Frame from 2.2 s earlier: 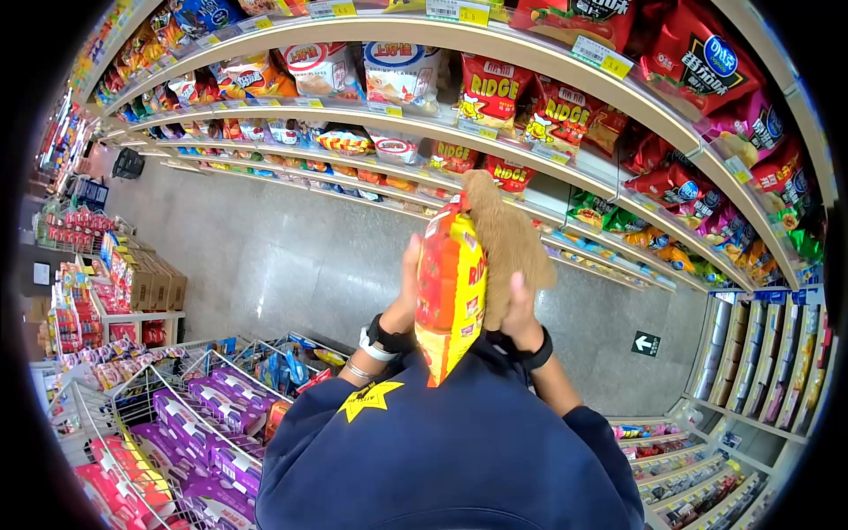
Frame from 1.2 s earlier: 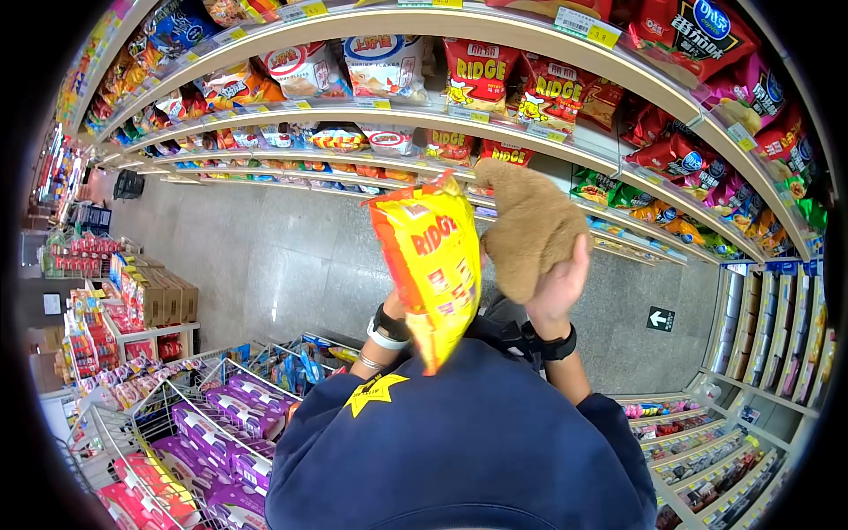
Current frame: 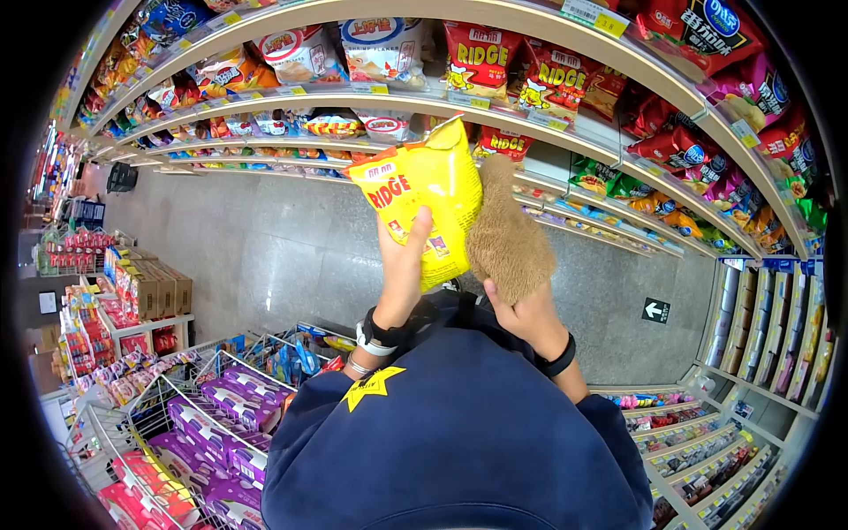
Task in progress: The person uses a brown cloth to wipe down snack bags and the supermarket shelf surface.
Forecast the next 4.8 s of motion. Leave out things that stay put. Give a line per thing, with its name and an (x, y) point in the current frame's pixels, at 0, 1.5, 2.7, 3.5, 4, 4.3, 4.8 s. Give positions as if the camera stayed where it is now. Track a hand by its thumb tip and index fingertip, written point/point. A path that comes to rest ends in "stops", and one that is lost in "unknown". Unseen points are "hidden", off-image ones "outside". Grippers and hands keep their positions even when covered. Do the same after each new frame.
brown cloth: (509, 238) (475, 280) (487, 264) (514, 266) (534, 267) (540, 237) (534, 237)
red and yellow Ridge chip bag: (424, 201) (390, 216) (407, 221) (440, 237) (467, 249) (468, 263) (473, 260)
left hand: (428, 213)/(413, 193) (340, 220)/(385, 196) (358, 242)/(387, 207) (408, 225)/(422, 204) (456, 249)/(433, 207) (467, 267)/(453, 220) (479, 257)/(468, 219)
right hand: (486, 280)/(493, 251) (472, 286)/(472, 259) (457, 279)/(467, 240) (464, 312)/(468, 271) (510, 293)/(516, 261) (519, 255)/(518, 234) (518, 251)/(523, 230)

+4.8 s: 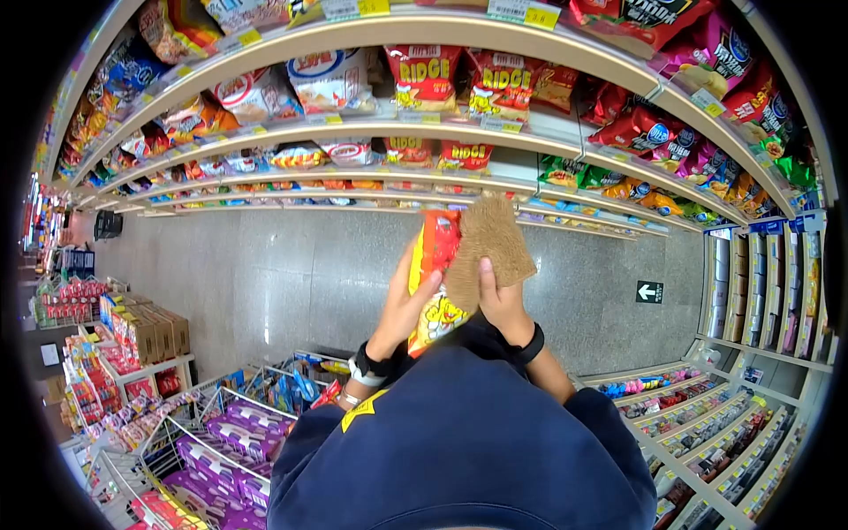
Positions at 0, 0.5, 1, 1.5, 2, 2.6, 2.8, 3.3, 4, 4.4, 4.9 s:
brown cloth: (490, 249) (562, 276) (640, 251) (623, 219) (603, 170) (588, 183) (586, 182) (535, 157) (513, 137) (502, 185) (466, 110)
red and yellow Ridge chip bag: (436, 278) (516, 237) (605, 197) (597, 170) (592, 112) (575, 108) (567, 108) stops
red and yellow Ridge chip bag: (501, 85) (501, 85) (501, 85) (501, 85) (501, 85) (501, 85) (501, 85) (501, 85) (515, 86) (477, 116) (433, 105)
left hand: (437, 276)/(425, 239) (500, 222)/(490, 192) (607, 173)/(600, 162) (612, 180)/(585, 136) (604, 104)/(579, 73) (586, 114)/(559, 83) (568, 128)/(554, 102) (491, 103)/(462, 74) (501, 98)/(482, 69) (483, 140)/(462, 105) (440, 130)/(406, 107)
right hand: (476, 266)/(478, 244) (558, 265)/(566, 249) (650, 218)/(643, 189) (611, 195)/(609, 171) (607, 136)/(610, 112) (586, 146)/(595, 123) (588, 159)/(598, 137) (535, 131)/(547, 109) (518, 107)/(524, 99) (500, 160)/(505, 145) (447, 139)/(465, 119)

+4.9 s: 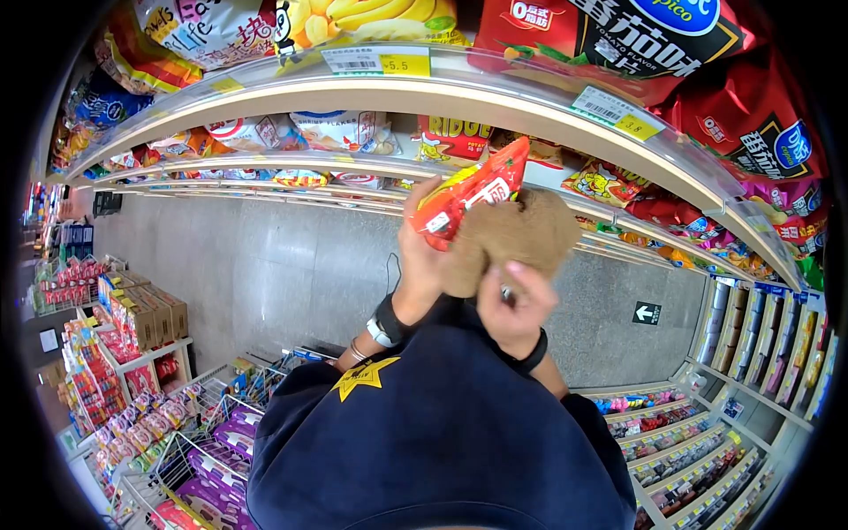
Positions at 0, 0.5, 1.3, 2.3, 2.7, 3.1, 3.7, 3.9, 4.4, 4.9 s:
brown cloth: (514, 238) (522, 221) (555, 225) (508, 237) (510, 285) (547, 269) (519, 287) (517, 267) (529, 250) (490, 273)
red and yellow Ridge chip bag: (470, 195) (453, 211) (454, 250) (436, 238) (431, 235) (445, 233) (467, 273) (447, 246) (459, 275) (438, 251)
left hand: (475, 229)/(436, 188) (476, 247)/(444, 205) (436, 241)/(435, 209) (422, 221)/(428, 204) (404, 212)/(421, 204) (439, 240)/(423, 205) (431, 272)/(455, 223) (413, 242)/(442, 220) (446, 258)/(456, 234) (415, 237)/(423, 214)
right hand: (486, 267)/(512, 259) (517, 229)/(544, 221) (532, 230)/(584, 189) (483, 288)/(482, 260) (518, 313)/(517, 283) (505, 316)/(538, 278) (492, 292)/(515, 249) (510, 280)/(531, 245) (492, 258)/(489, 243) (463, 297)/(461, 286)

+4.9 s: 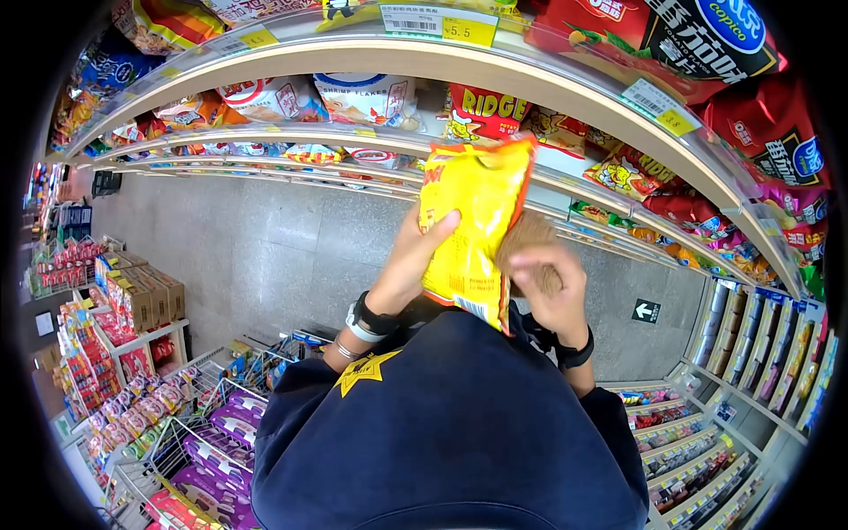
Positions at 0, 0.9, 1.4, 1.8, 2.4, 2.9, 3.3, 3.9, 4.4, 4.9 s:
brown cloth: (533, 252) (590, 228) (560, 225) (592, 234) (564, 275) (560, 319) (570, 333) (546, 306) (546, 318) (541, 343)
red and yellow Ridge chip bag: (473, 228) (519, 226) (491, 235) (508, 209) (519, 220) (516, 284) (531, 323) (513, 301) (497, 313) (507, 298)
left hand: (453, 212)/(457, 190) (535, 254)/(501, 198) (511, 248)/(488, 204) (525, 236)/(477, 186) (533, 244)/(491, 197) (506, 290)/(491, 267) (531, 324)/(518, 301) (507, 316)/(490, 281) (512, 321)/(485, 264) (515, 297)/(513, 270)
right hand: (503, 276)/(503, 263) (557, 237)/(574, 210) (518, 236)/(522, 210) (608, 222)/(618, 207) (551, 298)/(553, 279) (535, 353)/(529, 343) (551, 347)/(567, 323) (524, 321)/(552, 289) (535, 323)/(556, 281) (542, 348)/(548, 314)

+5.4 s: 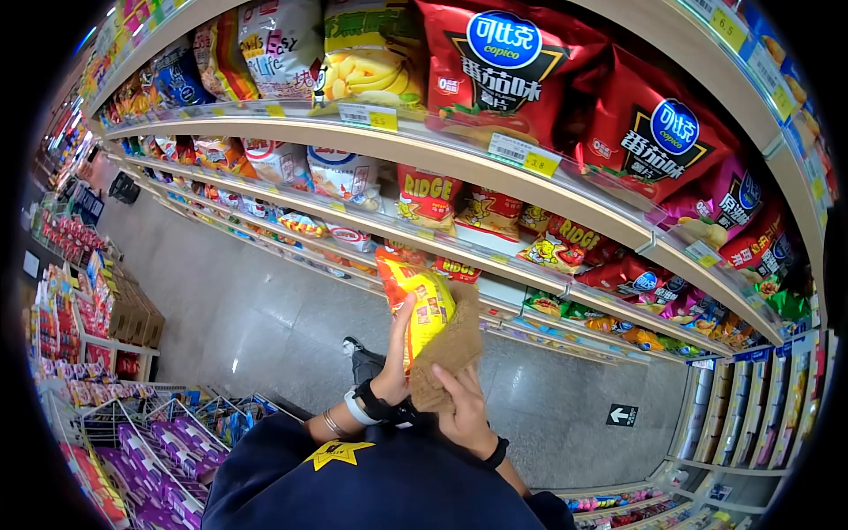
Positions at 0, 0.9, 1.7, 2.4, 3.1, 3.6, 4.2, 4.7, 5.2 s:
brown cloth: (448, 350) (480, 339) (460, 342) (469, 352) (476, 359) (483, 354) (480, 406) (481, 406) (485, 371)
red and yellow Ridge chip bag: (419, 305) (426, 302) (432, 297) (442, 307) (440, 307) (437, 314) (468, 312) (503, 336) (489, 322)
left hand: (410, 304)/(439, 299) (402, 309)/(415, 272) (414, 302)/(463, 295) (427, 297)/(474, 303) (418, 296)/(451, 291) (415, 295)/(447, 292) (476, 339)/(438, 275) (479, 378)/(456, 301) (461, 344)/(454, 291)
right hand: (443, 393)/(433, 363) (487, 358)/(501, 328) (450, 360)/(453, 341) (475, 358)/(479, 346) (482, 363)/(493, 351) (489, 360)/(492, 350) (502, 367)/(514, 338) (487, 367)/(508, 344) (490, 337)/(512, 305)

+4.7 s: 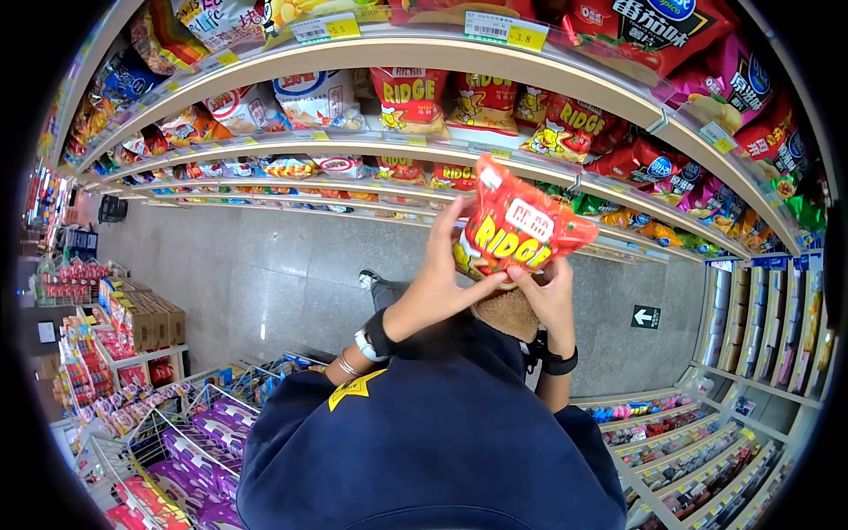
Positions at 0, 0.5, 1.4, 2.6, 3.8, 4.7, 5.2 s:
brown cloth: (507, 313) (506, 273) (519, 178) (804, 361) hidden (715, 178) (802, 289)
red and yellow Ridge chip bag: (519, 228) (500, 214) (497, 113) stops
left hand: (501, 281)/(459, 196) (474, 245)/(456, 187) unknown
right hand: (507, 267)/(525, 240) (505, 234)/(523, 195) (510, 131)/(526, 124) unknown

